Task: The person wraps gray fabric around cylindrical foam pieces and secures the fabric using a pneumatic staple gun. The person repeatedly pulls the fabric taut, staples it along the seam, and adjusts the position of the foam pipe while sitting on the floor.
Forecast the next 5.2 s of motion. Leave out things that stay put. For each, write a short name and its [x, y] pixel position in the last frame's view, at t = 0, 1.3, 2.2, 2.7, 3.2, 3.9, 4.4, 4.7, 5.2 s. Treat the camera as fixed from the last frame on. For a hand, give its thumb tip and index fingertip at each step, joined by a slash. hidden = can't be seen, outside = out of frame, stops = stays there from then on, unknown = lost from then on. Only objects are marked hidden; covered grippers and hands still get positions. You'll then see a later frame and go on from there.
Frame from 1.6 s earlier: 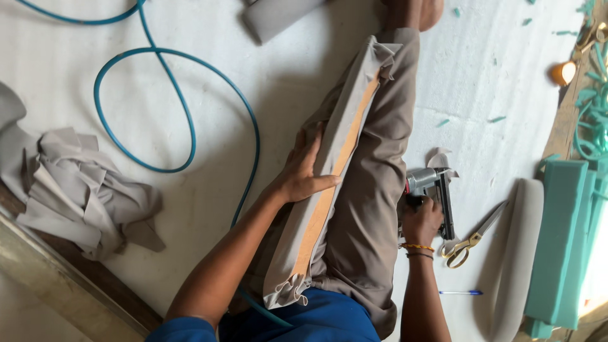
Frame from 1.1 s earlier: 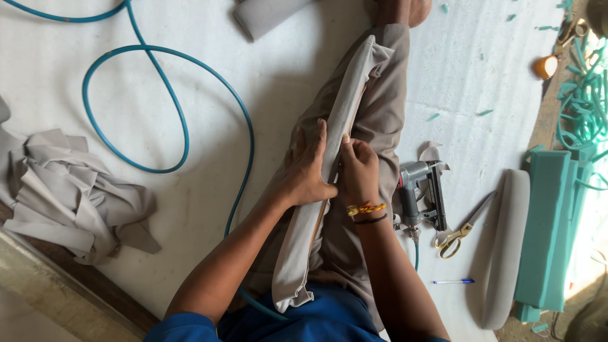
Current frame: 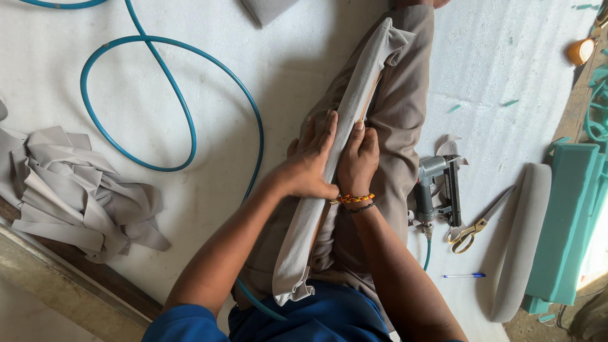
gray fabric-wrapped padded board: [337, 157] [336, 160] [336, 157] [335, 158] [336, 156] [340, 150] [347, 160] [367, 145] [410, 124]
pneumatic staple gun: [437, 187] [437, 187] [455, 172] [387, 151] [383, 162] [455, 189] [437, 202] [450, 205] [450, 205]
left hand: [338, 190]/[329, 112] [332, 158]/[345, 120] [329, 161]/[349, 133] [326, 163]/[345, 138] [328, 157]/[338, 116] [301, 166]/[299, 144] [320, 240]/[318, 186] [340, 250]/[347, 193] [358, 237]/[355, 185]
right hand: [361, 125]/[353, 138] [374, 143]/[372, 147] [455, 199]/[451, 192] [396, 176]/[396, 167] [394, 188]/[393, 175] [436, 209]/[459, 197] [430, 196]/[440, 190] [425, 169]/[396, 156] [434, 150]/[393, 140]

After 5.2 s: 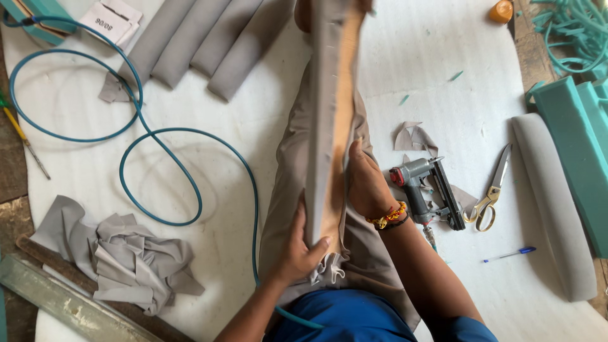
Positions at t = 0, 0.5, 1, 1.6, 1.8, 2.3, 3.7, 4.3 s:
gray fabric-wrapped padded board: [331, 128] [384, 118] [359, 141] [358, 158] [348, 152] [342, 161] [340, 151] [338, 143]
left hand: [328, 235]/[306, 191] [360, 251]/[334, 195] [387, 227]/[367, 155] [365, 149]/[342, 106] [352, 146]/[320, 98] [364, 127]/[330, 83] [400, 89]/outside [336, 112]/[318, 58]
right hand: [360, 140]/[329, 145] [370, 138]/[348, 142] [362, 146]/[338, 139] [351, 164]/[328, 169] [347, 160]/[327, 157] [342, 167]/[321, 183] [331, 172]/[318, 189] [352, 153]/[332, 166]

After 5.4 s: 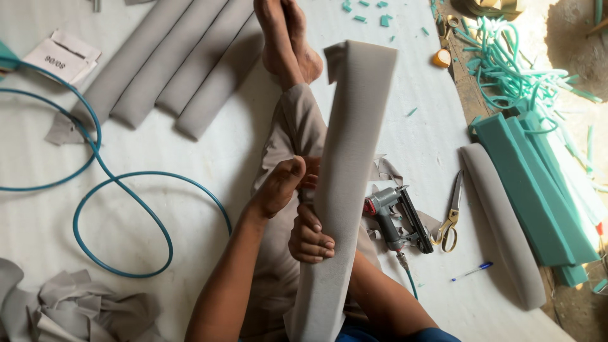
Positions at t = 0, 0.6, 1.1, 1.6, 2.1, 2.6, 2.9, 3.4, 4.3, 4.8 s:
gray fabric-wrapped padded board: [342, 190] [296, 208] [283, 203] [289, 202] [296, 216] [290, 218] [262, 184] [281, 134] [279, 213] [287, 215]
left hand: [298, 159]/[328, 159] [219, 105]/[285, 106] [238, 102]/[272, 118] [247, 107]/[277, 121] [241, 97]/[294, 112] [225, 93]/[280, 93] [199, 73]/[243, 54] [260, 173]/[257, 150] [263, 250]/[277, 239] [270, 257]/[267, 231]
right hand: [333, 210]/[323, 230] [306, 263]/[281, 281] [269, 273]/[309, 187] [244, 279]/[255, 218] [277, 186]/[320, 117] [220, 192]/[237, 124] [303, 222]/[304, 186] [283, 208]/[298, 174] [290, 189]/[286, 185] [297, 181]/[298, 170]

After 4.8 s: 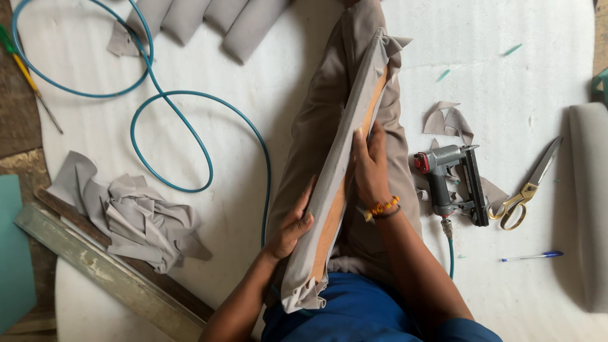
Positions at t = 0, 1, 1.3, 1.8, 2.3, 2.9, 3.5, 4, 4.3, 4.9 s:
gray fabric-wrapped padded board: [340, 171] [355, 199] [361, 194] [367, 191] [369, 186] [376, 182] [375, 182] [374, 183] [375, 179] [385, 190]
pneumatic staple gun: [450, 181] [450, 181] [450, 181] [450, 181] [450, 181] [440, 171] [444, 229] [395, 243] [475, 202] [459, 209]
left hand: [313, 215]/[313, 183] [325, 214]/[340, 185] [332, 220]/[343, 189] [341, 225]/[353, 189] [340, 225]/[361, 193] [344, 229]/[367, 203] [345, 226]/[369, 208] [348, 225]/[365, 211] [346, 224]/[367, 202] [371, 220]/[363, 175]
right hand: [360, 133]/[363, 119] [345, 171]/[361, 175] [342, 162]/[356, 166] [336, 160]/[356, 165] [448, 156]/[450, 152] [419, 196]/[441, 184] [443, 263]/[450, 244] [418, 271]/[407, 231] [468, 232]/[490, 218] [425, 163]/[427, 150]

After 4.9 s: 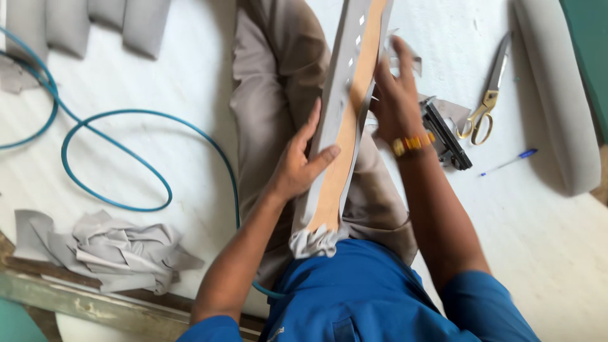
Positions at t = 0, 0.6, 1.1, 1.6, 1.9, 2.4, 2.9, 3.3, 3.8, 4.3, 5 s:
gray fabric-wrapped padded board: [346, 114] [302, 116] [290, 134] [278, 126] [276, 104] [275, 99] [280, 96] [282, 96] [284, 100] [281, 105] [261, 108]
left hand: [336, 151]/[317, 103] [282, 187]/[283, 145] [290, 186]/[282, 149] [263, 165]/[267, 134] [247, 164]/[269, 132] [258, 158]/[265, 125] [261, 140]/[263, 106] [273, 140]/[266, 104] [276, 138]/[268, 104] [276, 138]/[266, 103] [269, 127]/[251, 93]
right hand: [383, 68]/[386, 52] [289, 35]/[307, 15] [257, 72]/[277, 40] [277, 117]/[278, 91] [306, 131]/[299, 108] [293, 136]/[288, 105] [301, 136]/[295, 107] [302, 144]/[297, 118] [296, 142]/[298, 147] [299, 160]/[305, 148] [288, 212]/[279, 202]

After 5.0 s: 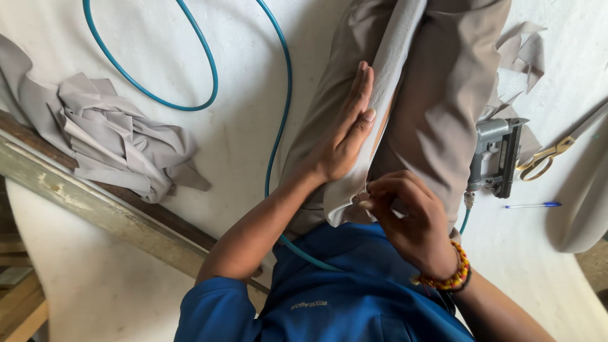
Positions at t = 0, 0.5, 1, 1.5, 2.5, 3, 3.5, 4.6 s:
gray fabric-wrapped padded board: [382, 90] [384, 88] [386, 85] [395, 73] [377, 89] [360, 87] [360, 89] [372, 77]
left hand: [367, 113]/[365, 69] [376, 114]/[372, 66] [384, 112]/[379, 63] [392, 110]/[385, 61] [332, 223]/[310, 170] [330, 217]/[320, 195] [321, 218]/[320, 210] [330, 208]/[317, 176]
right hand: [359, 211]/[359, 197] [362, 218]/[371, 209] [356, 211]/[358, 217] [365, 215]/[372, 204] [375, 215]/[371, 235] [343, 203]/[353, 222] [356, 213]/[361, 233] [370, 216]/[358, 216]

